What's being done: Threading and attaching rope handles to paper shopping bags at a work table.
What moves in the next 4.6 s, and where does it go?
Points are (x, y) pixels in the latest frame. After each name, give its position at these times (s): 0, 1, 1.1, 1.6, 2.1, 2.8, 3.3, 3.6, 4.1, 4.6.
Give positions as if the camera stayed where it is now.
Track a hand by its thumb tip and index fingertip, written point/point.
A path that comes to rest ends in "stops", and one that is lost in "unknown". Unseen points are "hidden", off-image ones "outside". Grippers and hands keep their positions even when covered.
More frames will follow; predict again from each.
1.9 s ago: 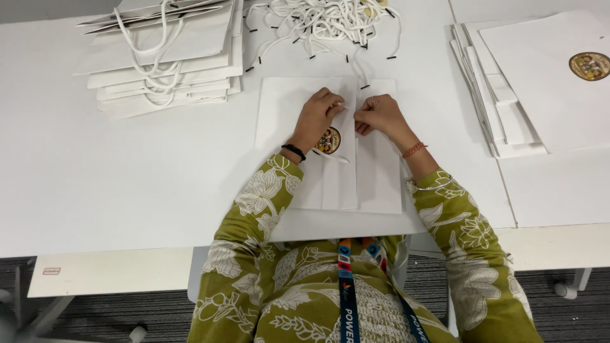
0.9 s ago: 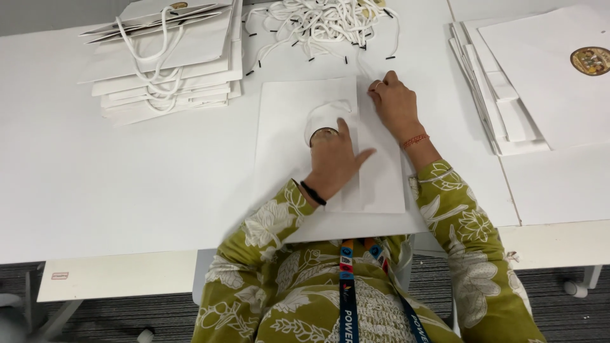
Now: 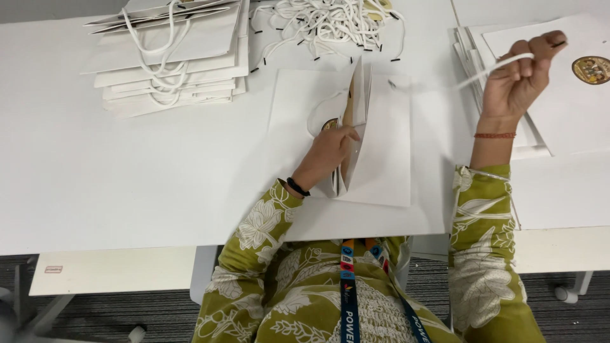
white paper bag with round logo: (343, 136) (349, 125) (348, 124) (349, 125) (349, 125) (334, 121) (354, 156) (356, 154) (355, 154) (352, 155)
white rope handle: (311, 114) (313, 105) (312, 105) (314, 106) (316, 105) (299, 103) (312, 115) (320, 123) stops
white rope handle: (481, 73) (382, 141) (381, 141) (377, 141) (379, 139) (402, 98) (410, 112) (402, 123) (394, 130) (390, 137)
left hand: (347, 139)/(354, 130) (348, 136)/(346, 136) (348, 138)/(347, 136) (347, 138)/(347, 136) (343, 127)/(340, 136) (329, 122)/(329, 101) (345, 155)/(351, 124) (350, 149)/(361, 109) (346, 150)/(369, 125) (351, 144)/(349, 134)
right hand: (540, 51)/(547, 41) (361, 136)/(370, 129) (362, 136)/(371, 129) (356, 135)/(359, 126) (364, 137)/(358, 125) (447, 79)/(446, 73) (455, 63)/(452, 57) (420, 82)/(414, 79) (388, 105)/(381, 101) (368, 110)/(365, 107)

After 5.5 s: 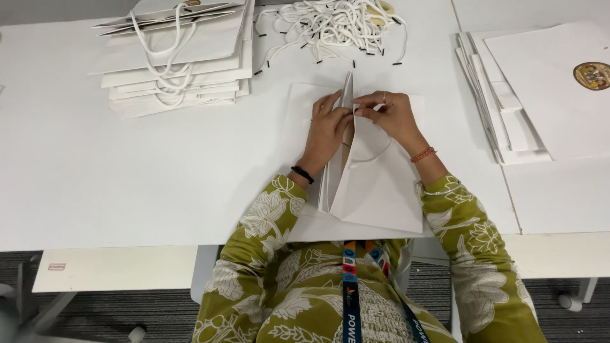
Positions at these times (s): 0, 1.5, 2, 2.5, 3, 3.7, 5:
white paper bag with round logo: (351, 156) (356, 157) (358, 157) (354, 154) (342, 142) (395, 43) (140, 35)
white rope handle: hidden (330, 135) (335, 145) (435, 98) (445, 123) (447, 62) hidden
white rope handle: (387, 148) (360, 120) (385, 144) (437, 105) (446, 127) (453, 65) hidden
left hand: (349, 121)/(350, 111) (327, 101)/(339, 90) (341, 126)/(333, 125) (395, 175)/(394, 144) (376, 153)/(364, 148) (356, 128)/(310, 106) (217, 63)/(171, 47)
right hand: (358, 113)/(357, 103) (371, 125)/(348, 108) (370, 116)/(357, 104) (443, 70)/(425, 67) (419, 94)/(423, 105) (447, 64)/(446, 62) (379, 96)/(371, 99)

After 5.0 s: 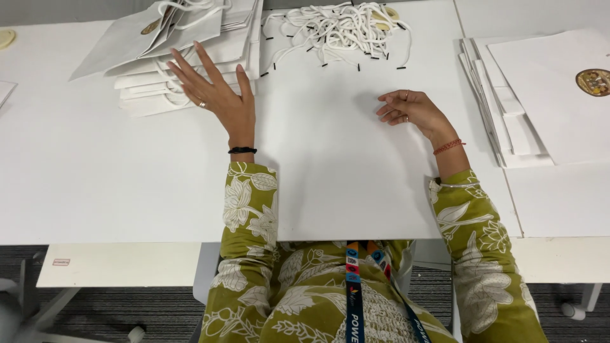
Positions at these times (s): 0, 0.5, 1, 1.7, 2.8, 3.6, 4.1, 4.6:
white paper bag with round logo: (157, 33) (177, 25) (195, 24) stops
white paper bag with round logo: (561, 95) (561, 95) (561, 95) (549, 85) (395, 138) (385, 164) (379, 160) (373, 142)
white rope handle: (409, 40) (409, 40) (409, 40) (409, 40) (409, 40) (421, 52) (435, 49) (465, 87)
left hand: (229, 62)/(186, 46) (226, 50)/(220, 48) (294, 88)/(293, 79) (323, 112)/(328, 107) (277, 129)/(285, 119) (300, 207)/(311, 168) (340, 178)/(330, 162) (349, 145)/(341, 151)
right hand: (388, 99)/(379, 103) (390, 98)/(382, 102) (445, 78)/(446, 70) (493, 81)/(500, 62) (403, 96)/(405, 76) (435, 92)/(426, 86) (436, 88)/(436, 87) (490, 57)/(489, 59)

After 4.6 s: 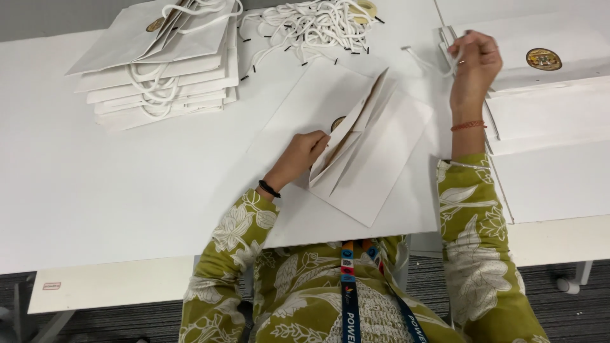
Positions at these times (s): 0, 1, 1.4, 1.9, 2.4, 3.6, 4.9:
white paper bag with round logo: (343, 138) (341, 138) (341, 138) (339, 135) (333, 136) (337, 123) (337, 124)
white rope handle: (440, 72) (401, 117) (400, 117) (299, 129) (272, 130) (312, 109) (314, 123)
left hand: (329, 141)/(322, 148) (327, 136)/(329, 148) (326, 147)/(326, 151) (231, 101)/(229, 105) (206, 91)/(210, 85) (355, 100)/(363, 91) (347, 88)/(344, 87)
right hand: (463, 40)/(461, 42) (334, 145)/(337, 135) (333, 147)/(336, 133) (339, 144)/(340, 144) (358, 111)/(349, 112) (377, 95)/(382, 78) (376, 106)/(368, 79)

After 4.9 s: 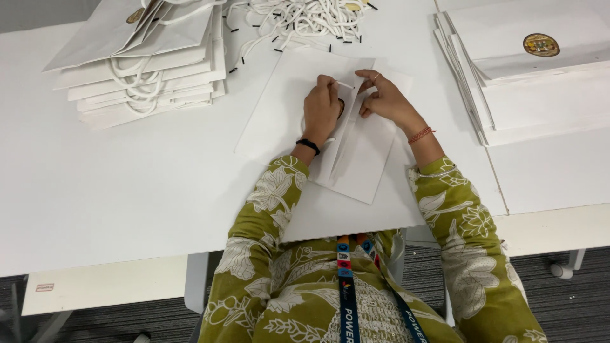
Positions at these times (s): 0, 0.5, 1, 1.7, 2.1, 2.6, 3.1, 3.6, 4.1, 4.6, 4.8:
white paper bag with round logo: (327, 124) (331, 125) (316, 148) (323, 144) (329, 143) (338, 140) stops
white rope handle: hidden hidden hidden (347, 34) (355, 72) (368, 131) (364, 137) (365, 133) (356, 115) (343, 95) (368, 77)
left hand: (336, 85)/(333, 84) (362, 121)/(351, 85) (332, 129)/(323, 114) (315, 113)/(311, 109) (314, 118)/(307, 105) (321, 121)/(324, 101) (331, 102)/(332, 100) (330, 102)/(333, 96) (334, 102)/(335, 97) (332, 100)/(329, 99) (332, 93)/(325, 103)
right hand: (367, 103)/(358, 75) (376, 91)/(372, 54) (387, 68)/(370, 49) (370, 57)/(357, 43) unknown

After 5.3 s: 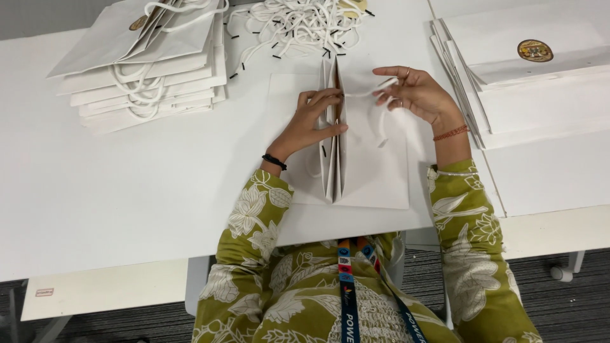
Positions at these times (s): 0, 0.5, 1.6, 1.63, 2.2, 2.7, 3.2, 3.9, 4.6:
white paper bag with round logo: (336, 137) (336, 134) (332, 134) (332, 134) (332, 135) (333, 135) (336, 135) (337, 136) (315, 136)
white rope handle: (311, 168) (309, 161) (306, 159) (306, 159) (307, 161) (307, 157) (319, 134) (381, 79) (402, 121)
white rope handle: (386, 95) (377, 97) (352, 121) (352, 121) (348, 115) (362, 107) (394, 80) (407, 80) (406, 125)
left hand: (346, 130)/(339, 103) (334, 121)/(334, 114) (327, 154)/(329, 145) (327, 155)/(329, 145) (331, 153)/(326, 150) (328, 120)/(330, 134) (329, 125)/(315, 115) (367, 143)/(360, 95) (353, 148)/(338, 148)
right hand: (389, 87)/(377, 77) (351, 141)/(347, 129) (341, 147)/(344, 146) (341, 147)/(344, 145) (338, 149)/(336, 136) (367, 113)/(358, 96) (390, 64)/(378, 64) (405, 65)/(379, 51) (375, 101)/(387, 98)

